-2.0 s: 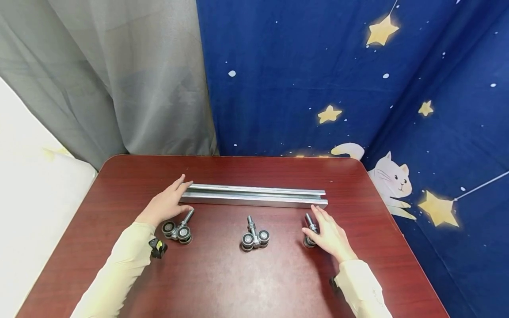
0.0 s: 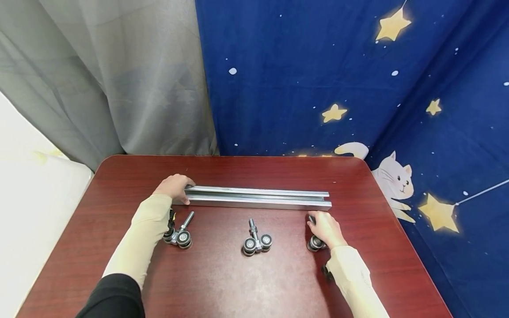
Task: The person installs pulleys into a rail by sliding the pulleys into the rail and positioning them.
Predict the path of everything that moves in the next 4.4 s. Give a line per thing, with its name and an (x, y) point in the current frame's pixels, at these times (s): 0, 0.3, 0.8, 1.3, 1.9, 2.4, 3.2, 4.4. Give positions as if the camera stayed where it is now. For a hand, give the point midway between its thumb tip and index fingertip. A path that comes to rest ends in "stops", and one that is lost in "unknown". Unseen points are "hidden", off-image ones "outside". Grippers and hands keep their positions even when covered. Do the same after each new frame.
four-wheel metal pulley with bolt: (315, 239) (315, 240) (317, 240) (318, 241) (317, 241) (315, 236) (314, 229) (313, 229)
right hand: (304, 219) (304, 218) (306, 219) (309, 218) (311, 216) (313, 214) (317, 219) (316, 222)

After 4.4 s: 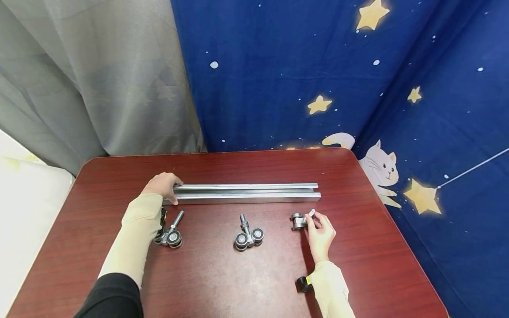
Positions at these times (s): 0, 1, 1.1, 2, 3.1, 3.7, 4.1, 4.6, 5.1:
four-wheel metal pulley with bolt: (301, 221) (302, 219) (303, 217) (315, 210) (328, 208) (329, 204) (329, 199) (327, 195) (324, 191)
right hand: (305, 214) (308, 212) (309, 211) (320, 203) (333, 201) (334, 195) (333, 191) (332, 186) (328, 182)

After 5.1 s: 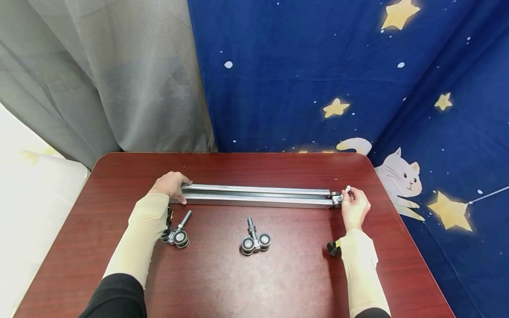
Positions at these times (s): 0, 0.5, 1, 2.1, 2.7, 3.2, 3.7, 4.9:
four-wheel metal pulley with bolt: (337, 199) (333, 197) (330, 196) (321, 196) (316, 196) (309, 195) (300, 195) (296, 194)
right hand: (342, 189) (338, 189) (333, 189) (324, 190) (319, 190) (311, 190) (302, 190) (298, 193)

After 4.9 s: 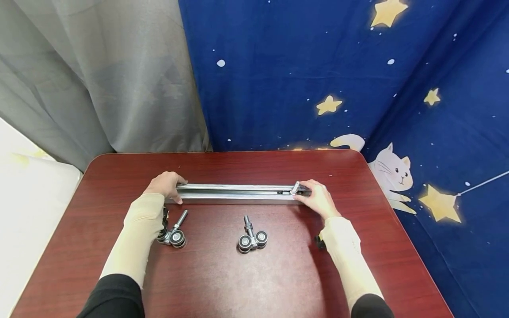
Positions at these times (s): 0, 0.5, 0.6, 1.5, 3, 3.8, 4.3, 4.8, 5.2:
four-wheel metal pulley with bolt: (291, 191) (291, 191) (291, 191) (291, 191) (296, 191) (284, 190) (272, 190) (262, 190) (253, 190)
left hand: (179, 193) (179, 194) (179, 194) (255, 179) (292, 188) (278, 188) (266, 188) (256, 188) (248, 187)
right hand: (293, 190) (307, 195) stops

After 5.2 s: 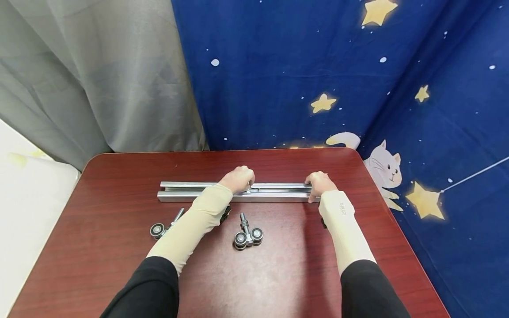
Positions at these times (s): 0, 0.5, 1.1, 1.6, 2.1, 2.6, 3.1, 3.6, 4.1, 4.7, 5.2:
four-wheel metal pulley with bolt: (249, 188) (237, 188) (223, 188) (211, 188) (194, 187) (180, 188) (171, 187) stops
left hand: (244, 185) (231, 186) (216, 185) (204, 184) (187, 185) (172, 185) (165, 185) (163, 185) (162, 183) (160, 194) (161, 193)

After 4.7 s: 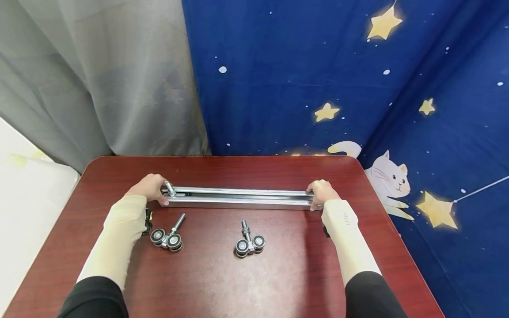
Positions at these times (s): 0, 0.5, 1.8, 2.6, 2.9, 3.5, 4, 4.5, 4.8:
four-wheel metal pulley with bolt: (249, 241) (249, 241) (249, 241) (250, 242) (250, 242) (251, 241) (250, 237) (248, 233) (239, 227)
right hand: (305, 201) (305, 201) (236, 218) (237, 229) (237, 228) (239, 222) (240, 213) (240, 211) (240, 217)

